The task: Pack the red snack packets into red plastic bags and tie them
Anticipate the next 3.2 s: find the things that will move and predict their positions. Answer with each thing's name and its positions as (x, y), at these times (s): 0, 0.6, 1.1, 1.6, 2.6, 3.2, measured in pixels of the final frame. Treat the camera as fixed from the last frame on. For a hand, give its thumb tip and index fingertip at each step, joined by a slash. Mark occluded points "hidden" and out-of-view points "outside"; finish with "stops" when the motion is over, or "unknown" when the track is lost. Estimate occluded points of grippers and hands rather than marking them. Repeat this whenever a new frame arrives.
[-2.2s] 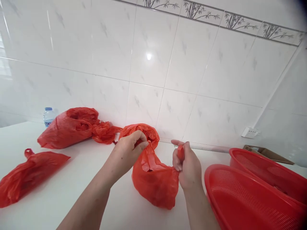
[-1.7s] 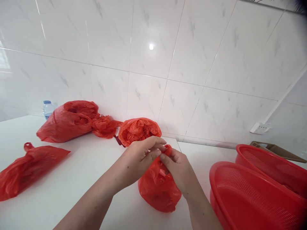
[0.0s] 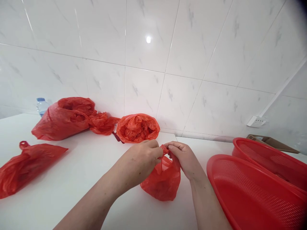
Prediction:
red plastic bag: (162, 180) (168, 179) (154, 183) (65, 165) (38, 173) (38, 173)
red plastic bag: (102, 123) (102, 123) (102, 123) (102, 123) (105, 124) (111, 158)
left hand: (150, 157)/(151, 166) (168, 178)/(170, 180) (141, 178)/(156, 174) (52, 160)/(65, 148) (105, 137)/(104, 128) (99, 156)/(94, 158)
right hand: (170, 146)/(162, 146) (172, 157)/(170, 155) (175, 153)/(173, 153) (169, 157)/(166, 157) stops

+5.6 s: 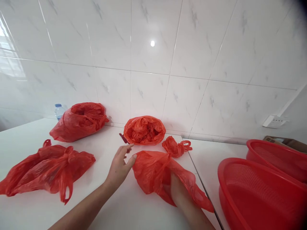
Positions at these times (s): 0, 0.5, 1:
red plastic bag: (161, 174) (163, 181) (158, 184)
left hand: (135, 155)/(136, 148) (138, 177)/(144, 173) (149, 181)/(158, 169)
right hand: (168, 167)/(163, 172) (177, 175)/(175, 176) (166, 182)/(164, 183)

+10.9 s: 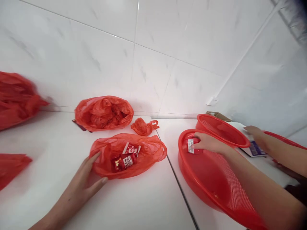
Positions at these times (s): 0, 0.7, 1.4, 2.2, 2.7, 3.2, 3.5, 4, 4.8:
red plastic bag: (127, 155) (127, 155) (127, 155) (127, 155) (127, 155) (127, 155) (127, 155) (128, 159) (134, 146)
small dark snack packet: hidden hidden hidden (186, 157) (149, 146) (113, 159) (113, 159) (113, 159) hidden
left hand: (103, 173)/(100, 152) (104, 175)/(101, 152) (104, 172)/(100, 150) (105, 174)/(101, 151) (105, 176)/(101, 152) (105, 178)/(101, 152) (105, 178)/(100, 153) (99, 166)/(94, 150) (97, 110)/(99, 110)

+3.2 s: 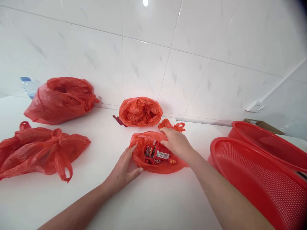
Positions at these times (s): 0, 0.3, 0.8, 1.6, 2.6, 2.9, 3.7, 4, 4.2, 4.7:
red plastic bag: (157, 153) (157, 153) (161, 155) (179, 144) (170, 153) (172, 161) (165, 158) (166, 160) (166, 159) (166, 153)
left hand: (142, 166)/(139, 144) (141, 167)/(138, 144) (139, 155)/(134, 142) (147, 108)/(147, 108) (151, 119)/(157, 112) (159, 127)/(161, 129) (152, 133)/(156, 135) (154, 138)/(158, 142) (156, 138)/(159, 142) (149, 142)/(150, 148)
right hand: (164, 142)/(160, 133) (183, 140)/(186, 133) (186, 149)/(189, 155) (221, 117)/(215, 122) (194, 115)/(181, 113) (158, 139)/(155, 134) (164, 134)/(165, 136) (163, 137)/(160, 133) (167, 136)/(156, 132) (172, 132)/(170, 128)

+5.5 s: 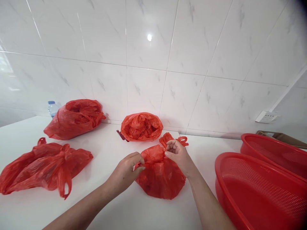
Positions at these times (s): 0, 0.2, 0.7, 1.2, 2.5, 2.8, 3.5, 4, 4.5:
red plastic bag: (161, 174) (163, 173) (165, 171) (164, 173) (83, 150) stops
crumpled red plastic bag: (169, 139) (169, 139) (169, 139) (169, 139) (169, 139) (174, 142) (172, 149) (170, 144) (170, 147)
left hand: (141, 166)/(141, 168) (142, 171)/(142, 174) (135, 184)/(136, 191) (154, 187)/(158, 157) (113, 153)/(115, 145) (150, 162)/(153, 148) (157, 154)/(155, 144) (147, 148)/(147, 148) (148, 150)/(149, 148)
right hand: (167, 152)/(167, 145) (173, 153)/(169, 146) (180, 156)/(177, 152) (179, 151)/(177, 155) (172, 154)/(174, 143) (163, 165)/(161, 150) (154, 174)/(150, 157) (172, 158)/(166, 152) (173, 154)/(177, 148)

